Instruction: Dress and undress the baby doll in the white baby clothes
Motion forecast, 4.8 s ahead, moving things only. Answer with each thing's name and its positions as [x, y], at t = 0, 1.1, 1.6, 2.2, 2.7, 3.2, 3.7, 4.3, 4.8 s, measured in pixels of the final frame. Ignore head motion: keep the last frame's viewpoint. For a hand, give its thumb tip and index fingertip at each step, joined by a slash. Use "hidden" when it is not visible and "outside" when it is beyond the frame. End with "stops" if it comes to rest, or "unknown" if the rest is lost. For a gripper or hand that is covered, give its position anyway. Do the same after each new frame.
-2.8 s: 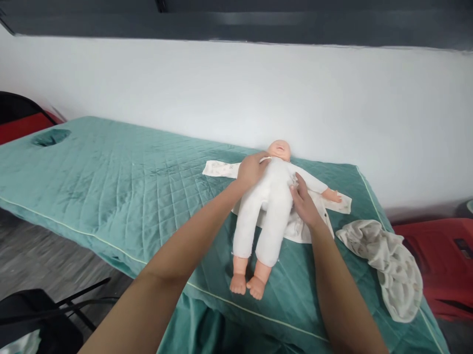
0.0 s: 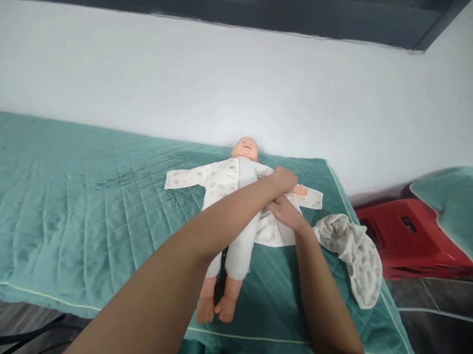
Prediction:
baby doll: [245, 187] [238, 192] [234, 193] [234, 209] stops
white patterned baby shirt: [231, 181] hidden [234, 182] [233, 199] [236, 198] [235, 195] [234, 195] [240, 195] [235, 199]
left hand: [286, 188]/[291, 187] [280, 194]/[281, 191] [281, 192]/[279, 190] [257, 171]/[259, 170] [252, 168]/[259, 161] [218, 182]/[222, 176] [199, 234]/[199, 215] [204, 225]/[203, 232] [196, 229]/[192, 227]

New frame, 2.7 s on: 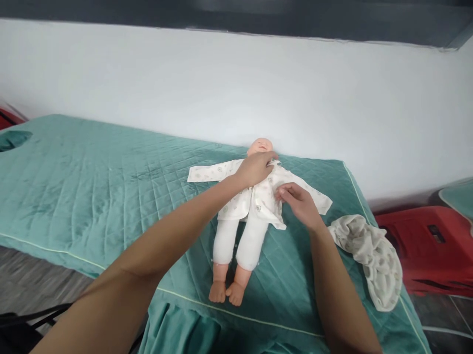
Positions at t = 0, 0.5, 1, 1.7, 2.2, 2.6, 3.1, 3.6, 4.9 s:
left hand: [269, 166]/[276, 159] [237, 177]/[241, 172] [219, 224]/[219, 206] [223, 216]/[222, 223] [217, 218]/[214, 216] [214, 212]/[221, 213] [216, 210]/[221, 215] [216, 209]/[220, 212] [186, 180]/[181, 173]
right hand: [278, 192]/[275, 193] [280, 198]/[274, 198] [279, 234]/[277, 221] [281, 226]/[283, 222] [294, 230]/[301, 220] unknown

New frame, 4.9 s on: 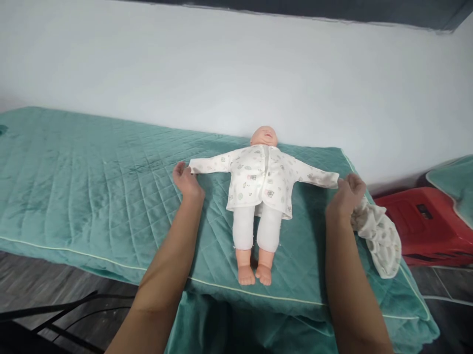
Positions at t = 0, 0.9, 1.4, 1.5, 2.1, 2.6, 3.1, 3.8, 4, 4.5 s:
baby doll: [260, 189] [261, 186] [264, 173] [263, 174] [263, 174] [263, 173] [265, 181] stops
white patterned baby shirt: [262, 179] [262, 175] [267, 166] stops
left hand: [190, 169]/[184, 162] [241, 161]/[248, 163] [246, 156]/[251, 155] [246, 157]/[252, 156] [206, 152]/[214, 147] [195, 153]/[198, 147] [192, 153]/[187, 148] [239, 197]/[240, 193] [238, 197]/[237, 198] [255, 194]/[253, 176]
right hand: [340, 179]/[347, 175] [288, 170]/[284, 163] [295, 166]/[291, 159] [296, 166]/[291, 160] [309, 166]/[307, 161] [312, 162]/[308, 159] [339, 172]/[344, 165] [286, 202]/[296, 185] [294, 201]/[297, 189] [281, 194]/[280, 185]

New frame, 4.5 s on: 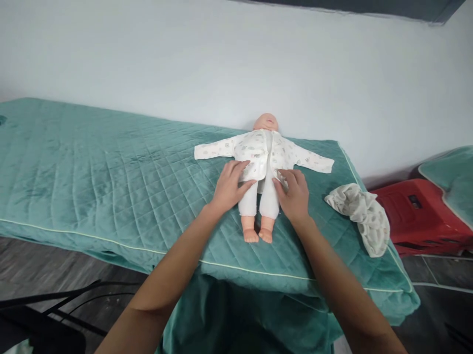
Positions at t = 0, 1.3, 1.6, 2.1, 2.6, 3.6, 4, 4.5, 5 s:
white patterned baby shirt: [265, 155] [208, 182] stops
white patterned baby pants: [363, 212] [363, 212] [360, 209] [313, 193] [262, 234] [229, 265] [232, 258] hidden [239, 243]
left hand: [253, 180]/[251, 163] [205, 172]/[205, 177] [218, 181]/[217, 185] [298, 243]/[324, 204] [215, 226]/[235, 226] unknown
right hand: [277, 180]/[277, 172] [323, 204]/[327, 194] [359, 211]/[370, 203] [353, 175]/[330, 179] [304, 197]/[299, 190] unknown

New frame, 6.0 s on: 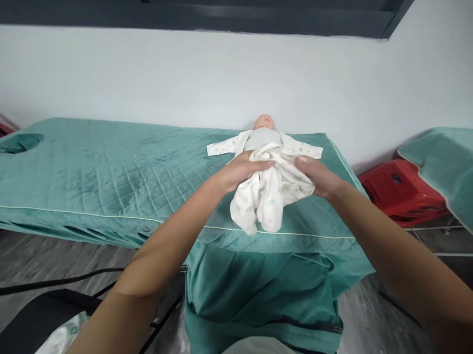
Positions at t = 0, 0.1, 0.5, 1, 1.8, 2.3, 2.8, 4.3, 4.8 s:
baby doll: [262, 140] [262, 140] [262, 140] [262, 140] [262, 140] [265, 152] stops
white patterned baby pants: [268, 187] [264, 185] [274, 187] [279, 189] [265, 212] [266, 203] [270, 181] [257, 174] [260, 174]
left hand: [280, 166]/[281, 162] [275, 157]/[278, 155] [274, 175]/[276, 168] [285, 179]/[283, 181] [277, 198]/[276, 198] [284, 186]/[285, 186] [285, 157]/[281, 160] [259, 152]/[255, 157] [260, 155]/[261, 159]
right hand: [290, 159]/[274, 164] [278, 174]/[269, 173] [296, 145]/[275, 153] [296, 154]/[284, 152] [280, 203]/[278, 199] [290, 189]/[291, 190] [288, 166]/[289, 168] [263, 159]/[263, 159] [263, 157]/[261, 156]

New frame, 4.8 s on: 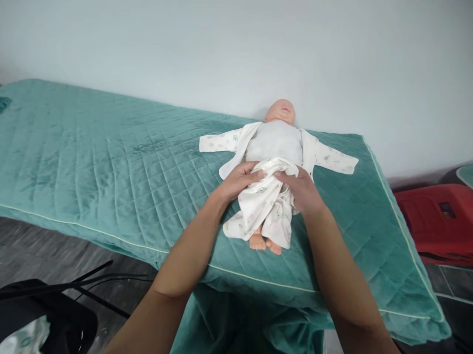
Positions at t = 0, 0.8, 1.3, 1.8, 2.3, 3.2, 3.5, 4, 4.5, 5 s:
white patterned baby pants: [263, 199] [261, 198] [264, 199] [265, 212] [274, 237] [260, 235] [260, 227] [262, 206] [266, 210] [267, 214]
left hand: [268, 173]/[269, 173] [263, 170]/[262, 167] [262, 181]/[263, 168] [263, 200]/[264, 187] [275, 258]/[276, 241] [241, 233]/[238, 235] [239, 216]/[239, 213] [248, 180]/[253, 175] [244, 182]/[248, 187] [254, 195]/[253, 191]
right hand: [272, 174]/[269, 169] [259, 198]/[256, 188] [266, 182]/[260, 170] [264, 189]/[259, 186] [267, 203]/[262, 203] [268, 208]/[263, 208] [271, 207]/[267, 207] [276, 192]/[276, 193] [277, 202]/[272, 191] [279, 203]/[287, 202]

